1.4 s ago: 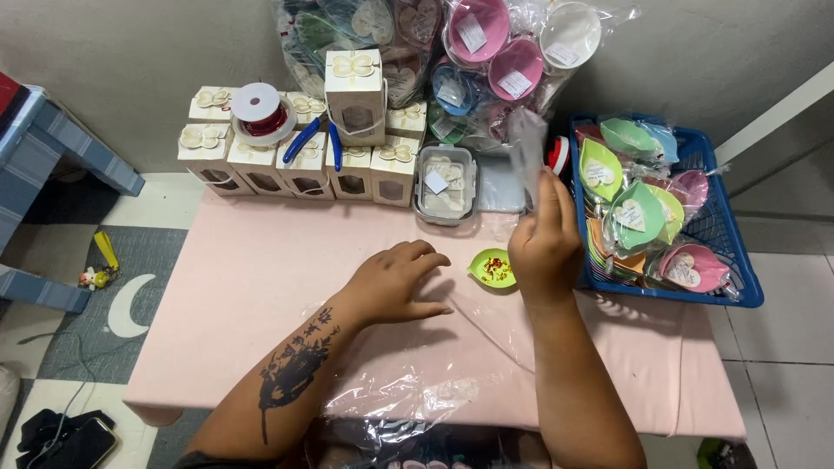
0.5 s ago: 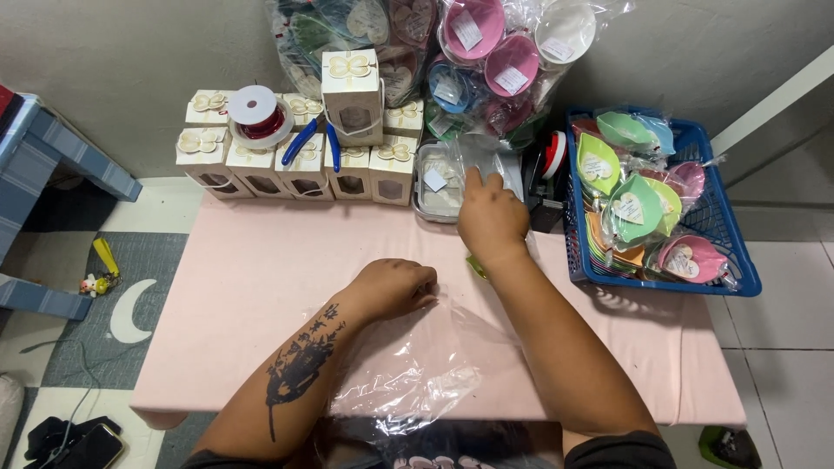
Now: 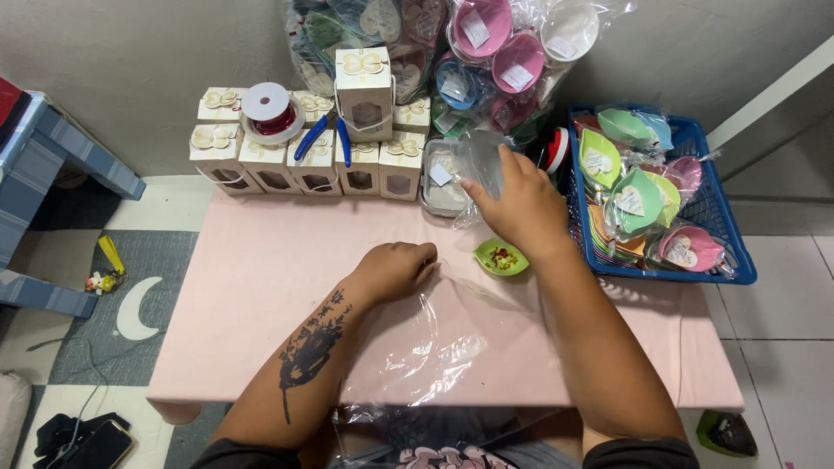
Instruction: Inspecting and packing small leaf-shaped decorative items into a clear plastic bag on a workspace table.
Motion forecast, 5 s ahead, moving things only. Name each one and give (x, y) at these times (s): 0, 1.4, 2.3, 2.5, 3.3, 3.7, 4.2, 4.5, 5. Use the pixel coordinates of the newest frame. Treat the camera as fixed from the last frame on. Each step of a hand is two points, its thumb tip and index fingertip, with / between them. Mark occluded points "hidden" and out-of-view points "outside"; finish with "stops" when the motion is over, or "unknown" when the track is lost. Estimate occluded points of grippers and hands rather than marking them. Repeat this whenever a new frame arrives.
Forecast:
large clear plastic bag: (437, 352) (407, 339) (429, 354) (393, 348) (417, 368) (422, 365) (417, 359) (427, 371) (424, 359)
left hand: (432, 268)/(430, 266) (303, 299)/(317, 300) outside/(435, 426) (446, 447)/(496, 406) (487, 444)/(492, 389) (482, 441)/(479, 382) (484, 440)/(478, 378) (351, 317)/(330, 286) (343, 296)/(320, 252)
right hand: (467, 181)/(503, 148) (460, 352)/(454, 346) (470, 273)/(463, 256) (503, 282)/(502, 251) (517, 371)/(513, 366) (529, 366)/(521, 354) (519, 349)/(514, 342) (541, 358)/(519, 332) (536, 323)/(516, 322)

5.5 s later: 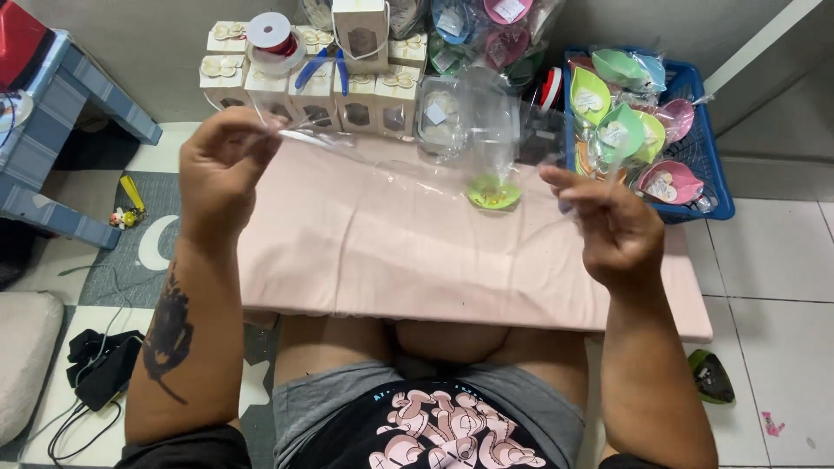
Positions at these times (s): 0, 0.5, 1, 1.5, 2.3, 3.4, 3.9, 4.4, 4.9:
large clear plastic bag: (417, 163) (408, 275) (414, 272) (426, 269) (428, 266) (419, 255) (410, 275) (412, 274) (408, 266)
left hand: (283, 136)/(272, 130) (307, 261)/(308, 267) (340, 248)/(355, 223) (383, 256)/(381, 217) (444, 264)/(428, 228) (367, 224)/(373, 199) (358, 237)/(365, 213) (360, 239)/(365, 209) (365, 243)/(360, 202)
right hand: (569, 197)/(558, 205) (515, 317)/(505, 317) (506, 326)/(490, 301) (524, 316)/(497, 295) (472, 287)/(463, 269) (456, 283)/(440, 243) (415, 268)/(405, 235) (391, 263)/(371, 228) (379, 230)/(363, 206)

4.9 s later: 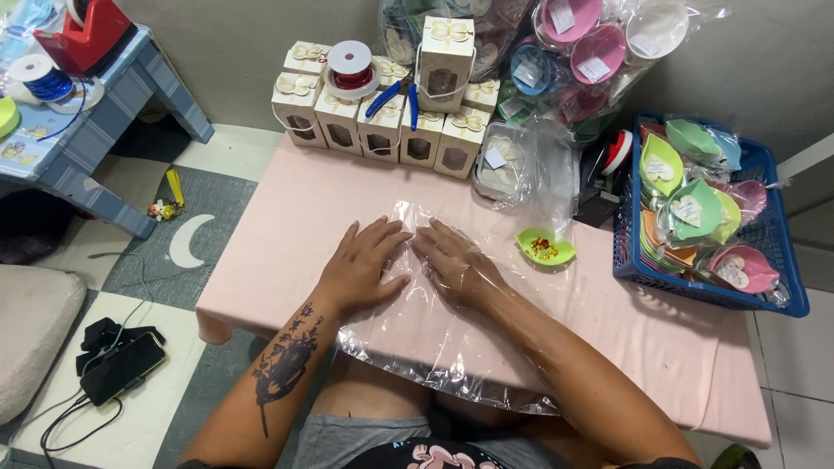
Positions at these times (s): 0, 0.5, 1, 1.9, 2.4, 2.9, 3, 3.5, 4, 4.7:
large clear plastic bag: (450, 313) (455, 317) (457, 319) (458, 318) (455, 319) (459, 322) (461, 321) (468, 323) (492, 318) (487, 311)
left hand: (408, 282)/(409, 239) (406, 261)/(395, 219) (409, 287)/(413, 231) (420, 305)/(412, 235) (422, 293)/(406, 230) (433, 258)/(425, 222) (434, 259)/(426, 222) (439, 264)/(438, 232) (431, 259)/(428, 226) (429, 258)/(427, 225)
right hand: (424, 270)/(412, 244) (430, 284)/(421, 244) (411, 285)/(399, 254) (418, 296)/(410, 241) (432, 301)/(416, 248) (440, 308)/(426, 255) (434, 303)/(424, 250) (457, 313)/(443, 269) (623, 335)/(608, 325) (712, 217)/(713, 218)

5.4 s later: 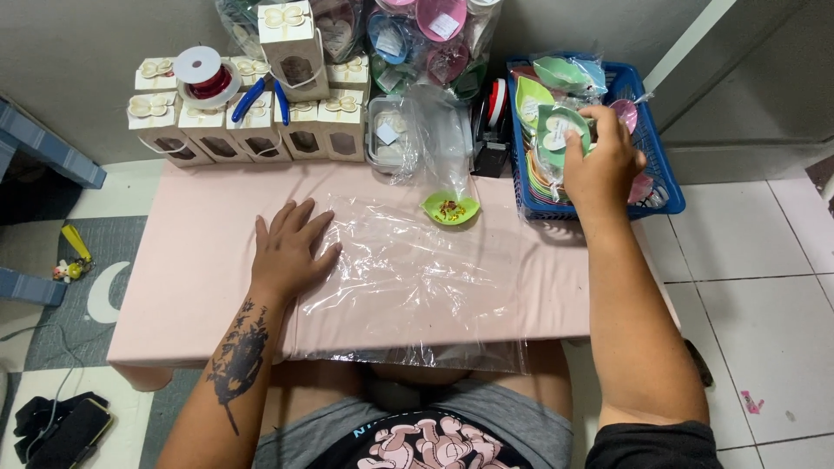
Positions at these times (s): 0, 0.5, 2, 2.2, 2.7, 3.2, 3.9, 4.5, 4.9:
large clear plastic bag: (410, 284) (410, 284) (396, 274) (433, 278) (415, 284) (430, 318) (416, 310) stops
wrapped mint green leaf dish: (562, 134) (560, 280) (417, 246) (418, 250) (412, 260) (384, 261) (383, 254) (375, 243) (379, 241)
left hand: (339, 248)/(332, 217) (336, 249)/(330, 216) (340, 252)/(337, 222) (382, 273)/(380, 246) (433, 294)/(437, 289) (449, 329)/(460, 295) (368, 234)/(378, 230) (377, 254)/(381, 231) (372, 246)/(379, 224)
right hand: (574, 136)/(584, 115) (569, 285)/(587, 257) (452, 283)/(453, 242) (425, 280)/(438, 262) (447, 299)/(443, 282) (435, 297)/(421, 271) (413, 288)/(404, 260) (399, 265)/(395, 249) (402, 266)/(407, 260)

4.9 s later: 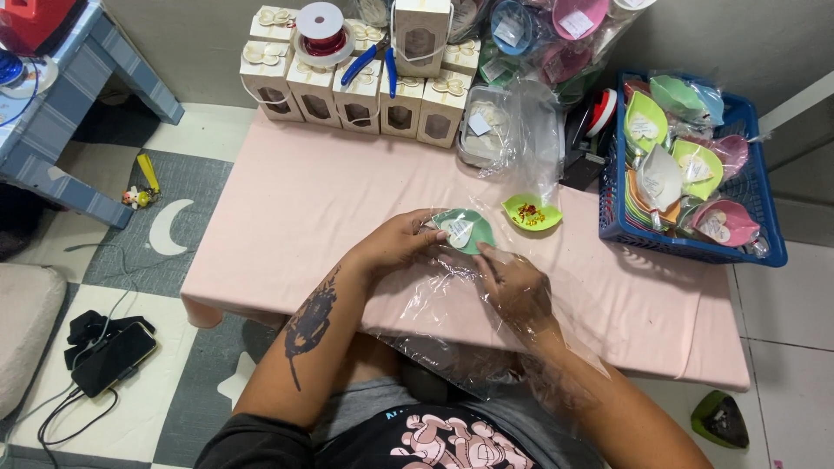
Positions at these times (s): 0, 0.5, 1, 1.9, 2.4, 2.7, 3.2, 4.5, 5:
large clear plastic bag: (476, 310) (479, 314) (486, 310) (473, 307) (479, 308) (487, 303) (494, 301) stops
wrapped white leaf dish: (659, 177) (659, 177) (659, 177) (659, 177) (659, 177) (659, 177) (664, 176) (687, 345) (560, 298)
left hand: (454, 235)/(459, 214) (446, 239)/(450, 231) (445, 243)/(441, 246) (463, 253)/(464, 208) (463, 257)/(471, 209) (462, 251)/(470, 209) (460, 252)/(469, 208) (457, 248)/(463, 208) (457, 251)/(462, 206)
right hand: (475, 260)/(479, 256) (473, 266)/(484, 267) (479, 265)/(486, 259) (491, 271)/(489, 249) (485, 274)/(484, 257) (529, 296)/(512, 270) (652, 202)/(672, 191) (700, 388)/(698, 373) (584, 330)/(575, 309)

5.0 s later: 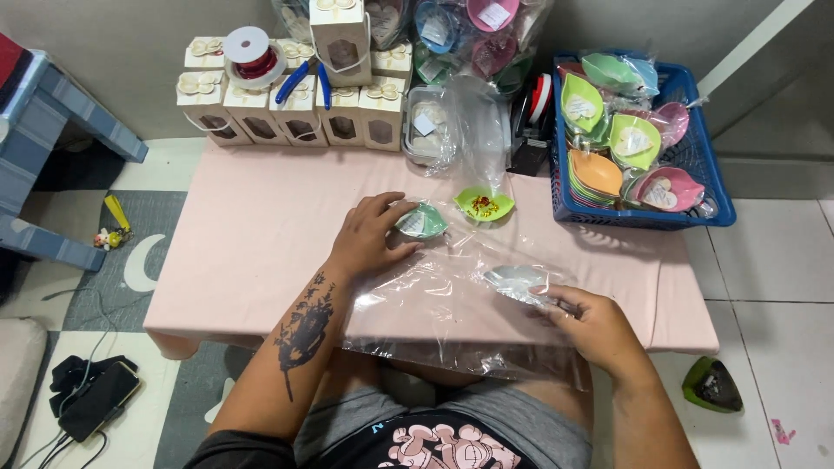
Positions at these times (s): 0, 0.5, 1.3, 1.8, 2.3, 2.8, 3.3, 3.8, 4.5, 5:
large clear plastic bag: (463, 297) (452, 293) (453, 287) (452, 294) (444, 297) (434, 299) (435, 298) (442, 296) (432, 295) (441, 299)
wrapped mint green leaf dish: (420, 221) (417, 218) (403, 217) stops
wrapped white leaf dish: (519, 283) (448, 264) (431, 255) (424, 256) (419, 252) (402, 260) (398, 258) (398, 255) (405, 255) (405, 255)
left hand: (417, 249)/(416, 205) (416, 236)/(417, 207) (494, 295)/(496, 292) (499, 300)/(514, 295) (386, 201)/(386, 175) (392, 221)/(396, 197) (397, 232)/(398, 201) (398, 231)/(399, 196) (397, 233)/(406, 202) (396, 234)/(405, 206)
right hand: (548, 311)/(538, 292) (487, 291)/(484, 265) (472, 294)/(472, 280) (490, 285)/(478, 274) (444, 285)/(451, 265) (435, 288)/(435, 277) (422, 277)/(421, 267) (426, 267)/(418, 251) (440, 238)/(439, 224) (446, 262)/(439, 238)

